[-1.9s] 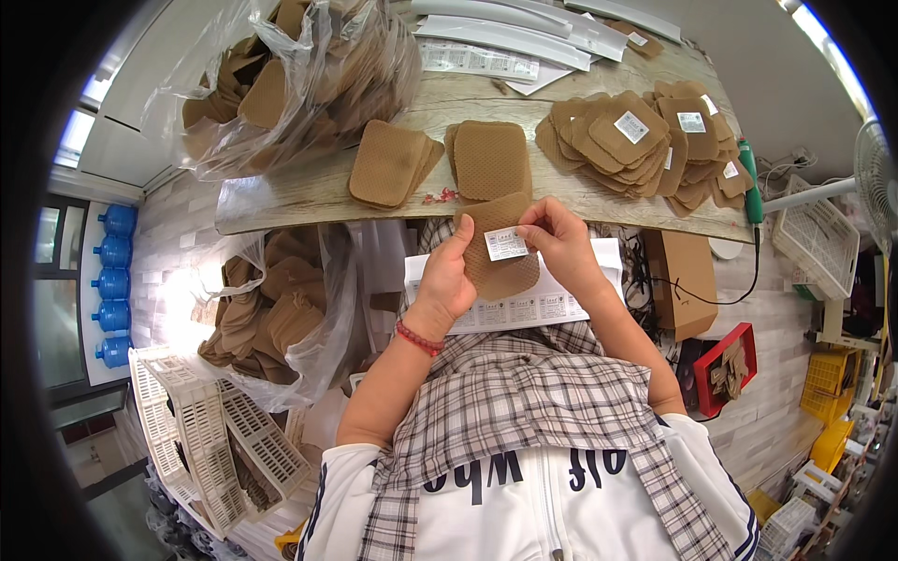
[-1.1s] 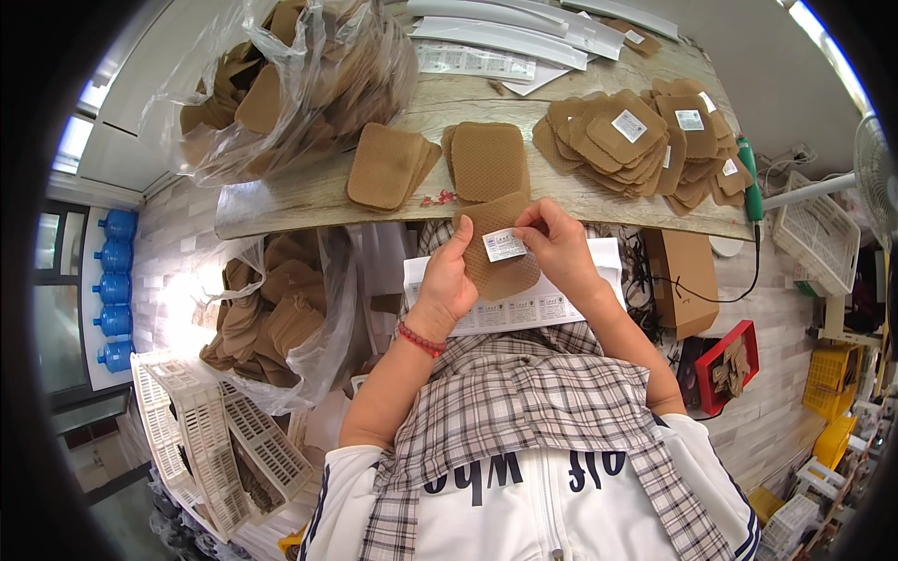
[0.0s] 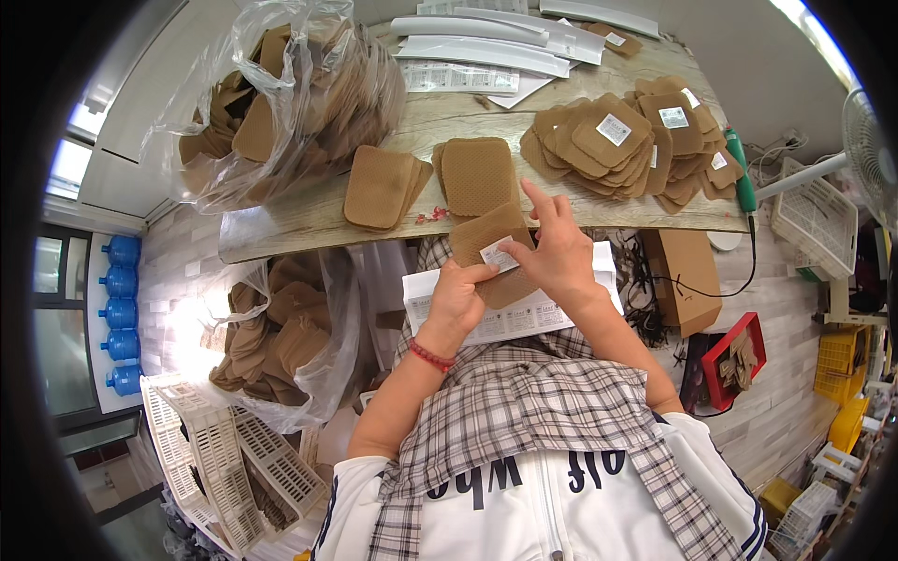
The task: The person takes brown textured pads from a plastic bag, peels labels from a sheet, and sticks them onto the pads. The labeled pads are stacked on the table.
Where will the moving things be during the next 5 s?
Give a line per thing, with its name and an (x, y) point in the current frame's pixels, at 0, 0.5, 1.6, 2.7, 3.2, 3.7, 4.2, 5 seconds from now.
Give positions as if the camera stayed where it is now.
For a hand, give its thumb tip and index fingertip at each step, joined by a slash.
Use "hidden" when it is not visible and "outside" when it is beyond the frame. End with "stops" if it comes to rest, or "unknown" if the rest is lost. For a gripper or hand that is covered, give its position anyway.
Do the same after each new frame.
brown textured pad: (495, 255) (508, 253) (610, 159) stops
white printed label: (500, 255) (513, 254) (611, 158) stops
white printed label: hidden hidden hidden (466, 312) (502, 176) (495, 188) stops
left hand: (496, 266)/(492, 232) (512, 267)/(505, 235) (445, 296)/(445, 270) (452, 274)/(446, 291) (488, 242)/(456, 242) (494, 237)/(463, 237) stops
right hand: (515, 237)/(526, 197) (523, 228)/(524, 235) (515, 254)/(515, 239) (488, 315)/(479, 311) (513, 165)/(512, 167) (502, 172)/(505, 174) stops

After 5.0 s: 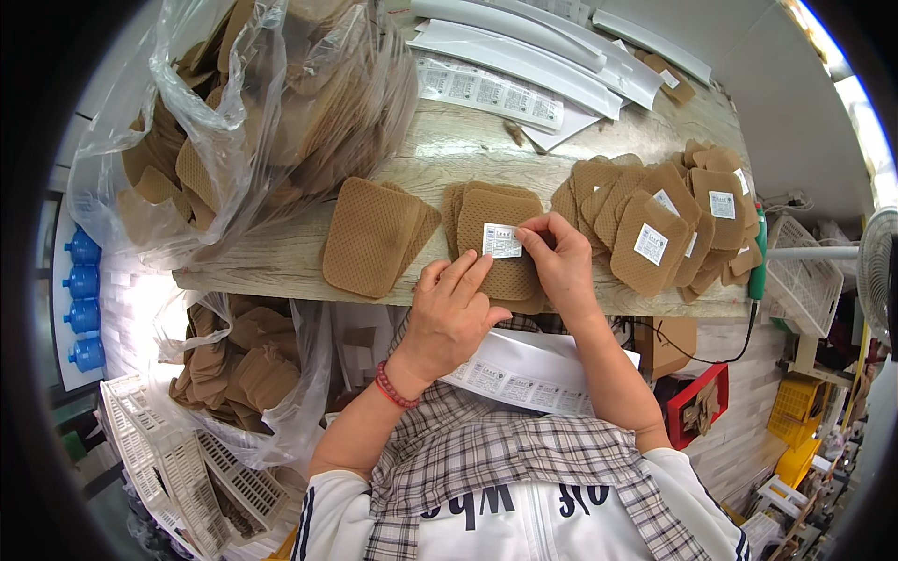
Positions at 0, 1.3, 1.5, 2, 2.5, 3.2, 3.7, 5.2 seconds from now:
white label sheet: (528, 372) (528, 372) (528, 372) (518, 383) (493, 391) (490, 379) (487, 372) (501, 393)
brown textured pad: (498, 244) (492, 240) (505, 243) (631, 231) (573, 247) (647, 232) (647, 232) (629, 230)
white printed label: (501, 241) (492, 228) (504, 228) (628, 219) (571, 236) (648, 227) (648, 227) (630, 225)
left hand: (505, 317)/(475, 312) (483, 326)/(455, 325) (481, 329)/(453, 326) (444, 342)/(418, 354) (406, 354)/(400, 350) (386, 378)/(389, 362) (374, 363)/(380, 356) (466, 319)/(483, 293)
right hand: (519, 232)/(523, 230) (546, 200)/(542, 200) (557, 198)/(554, 198) (671, 196)/(668, 193) (635, 209)/(628, 205) (578, 294)/(580, 285) (691, 228)/(695, 218) (688, 219)/(683, 218)

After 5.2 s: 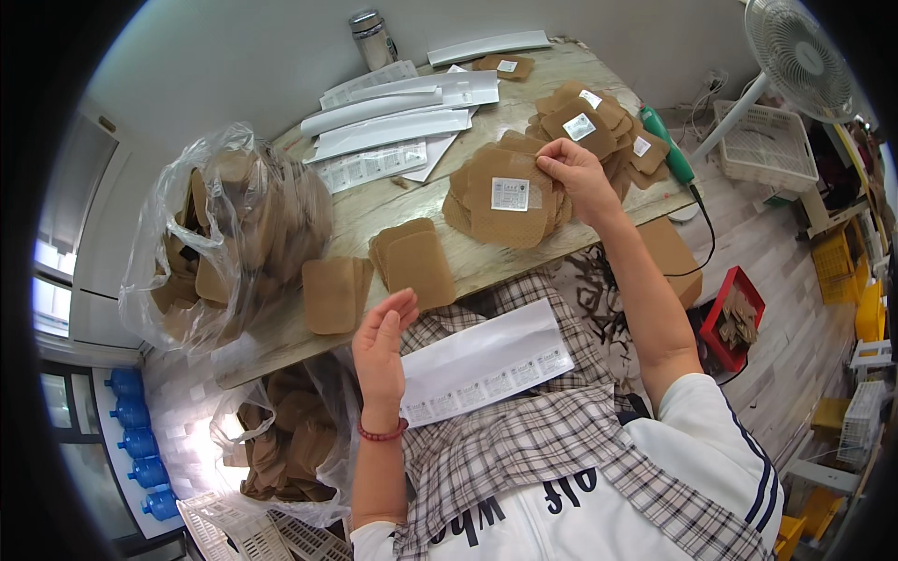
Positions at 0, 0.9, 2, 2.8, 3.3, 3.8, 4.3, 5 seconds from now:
brown textured pad: (508, 198) (449, 303) (457, 295) (459, 295) (454, 294) (453, 291) (462, 278) (485, 260)
white printed label: (509, 194) (453, 300) (463, 289) (467, 292) (463, 295) (456, 288) (466, 274) (488, 255)
left hand: (391, 312)/(404, 293) (411, 295)/(436, 272) (422, 290)/(448, 276) (444, 294)/(450, 276) (444, 294)/(445, 272) (438, 294)/(442, 270) (464, 294)/(447, 263) (441, 292)/(451, 276)
right hand: (538, 158)/(536, 160) (462, 284)/(466, 277) (471, 274)/(476, 271) (471, 275)/(476, 268) (467, 278)/(470, 244) (471, 264)/(466, 264) (481, 246)/(475, 250) (488, 249)/(481, 241)

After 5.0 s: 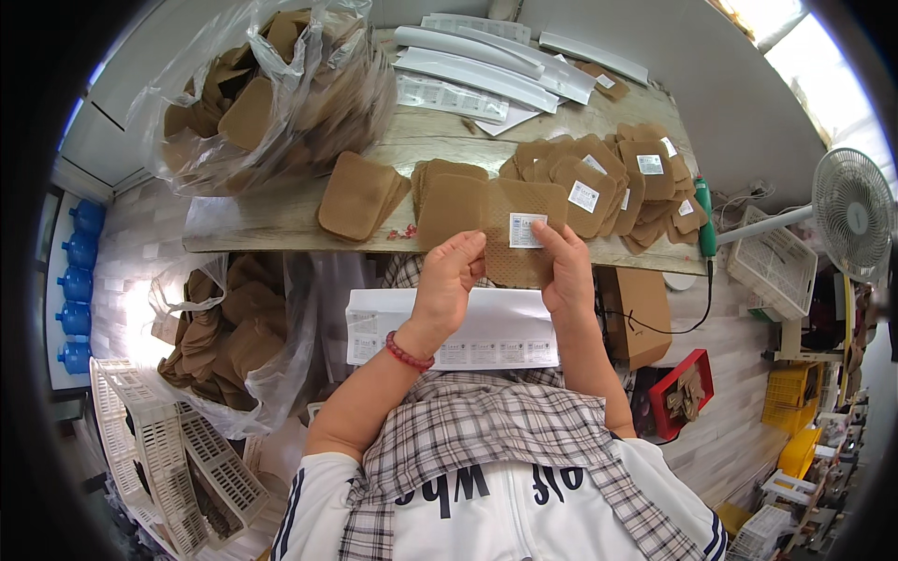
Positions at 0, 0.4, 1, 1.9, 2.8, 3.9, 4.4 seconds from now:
brown textured pad: (525, 233) (522, 241) (511, 243) (503, 231) (494, 241) (584, 192) (588, 193)
white printed label: (528, 230) (524, 238) (515, 241) (505, 231) (498, 237) (587, 189) (591, 192)
left hand: (477, 241)/(492, 231) (461, 224)/(486, 225) (481, 248)/(490, 253) (472, 247)/(479, 250) (491, 244)/(492, 226) (438, 273)/(442, 260) (388, 328)/(388, 292)
right hand: (539, 223)/(532, 214) (536, 229)/(528, 222) (525, 231)/(519, 225) (525, 245)/(524, 229) (520, 241)/(518, 245) (616, 183)/(621, 180) (469, 307)/(471, 285)

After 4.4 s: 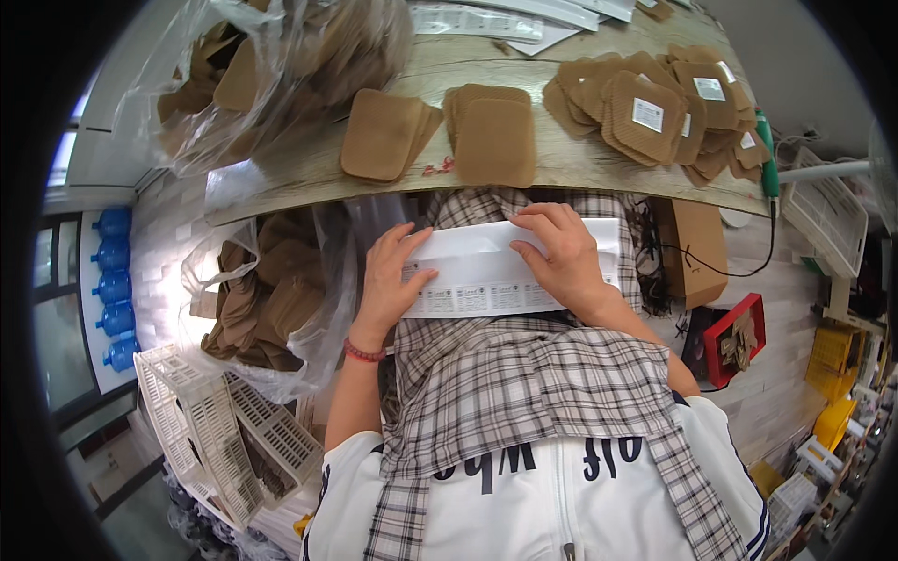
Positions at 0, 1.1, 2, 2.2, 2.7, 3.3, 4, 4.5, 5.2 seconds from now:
white label sheet: (505, 269) (527, 268) (522, 262) stops
brown textured pad: (495, 142) (495, 142) (493, 119) (500, 101) (498, 134) stops
white printed label: hidden hidden (548, 232) (574, 213) (525, 142) (504, 135) (507, 137) stops
left hand: (431, 274)/(427, 235) (431, 259)/(441, 253) (461, 140)/(471, 132) (452, 66)/(468, 65) (470, 111)/(478, 100) (478, 161)/(483, 148) (475, 156)/(494, 119) (479, 168)/(492, 142) (473, 165)/(487, 148)
right hand: (519, 245)/(519, 221) (464, 302)/(456, 295) (572, 226)/(575, 221) (597, 207)/(600, 203) (545, 134)/(549, 137) (520, 126)/(523, 127) (518, 126)/(524, 127) unknown

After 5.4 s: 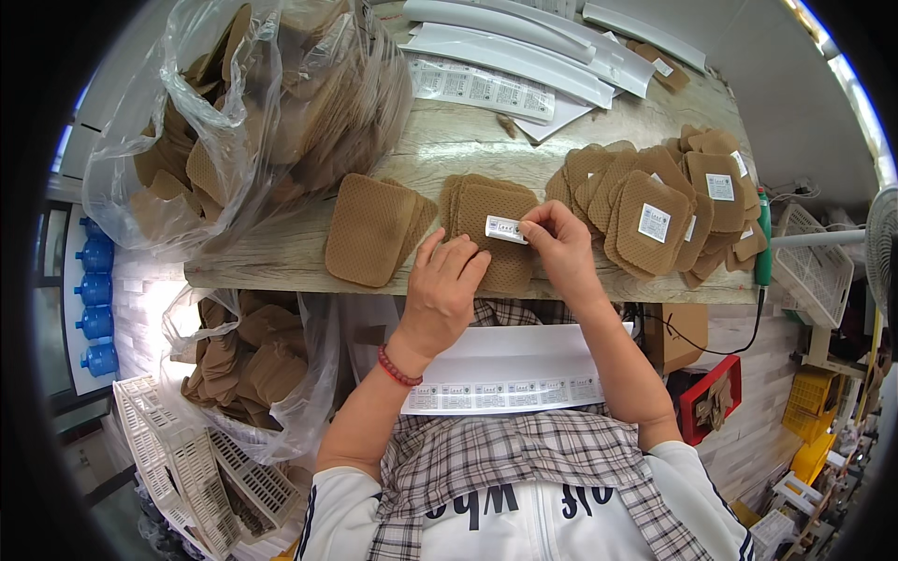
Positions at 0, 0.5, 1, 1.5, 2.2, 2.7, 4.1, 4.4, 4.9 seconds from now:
white label sheet: (511, 370) (511, 370) (511, 370) (511, 370) (511, 371) (511, 361) (489, 375) (478, 388) (460, 378)
white printed label: (505, 230) (502, 231) (497, 236) (642, 226) stops
left hand: (470, 271)/(485, 255) (472, 266)/(496, 233) (474, 278)/(493, 252) (473, 275)/(493, 250) (414, 364)/(403, 337) (404, 370)/(391, 363) (383, 384)/(378, 354) (365, 382)/(366, 373) (384, 371)/(387, 352)
right hand: (522, 224)/(526, 226) (519, 227)/(525, 226) (516, 231)/(524, 219) (525, 213)/(538, 198) (694, 230)/(712, 215) (611, 360)/(625, 347) (587, 367)/(588, 337) (576, 359)/(580, 346) (534, 334)/(540, 347)

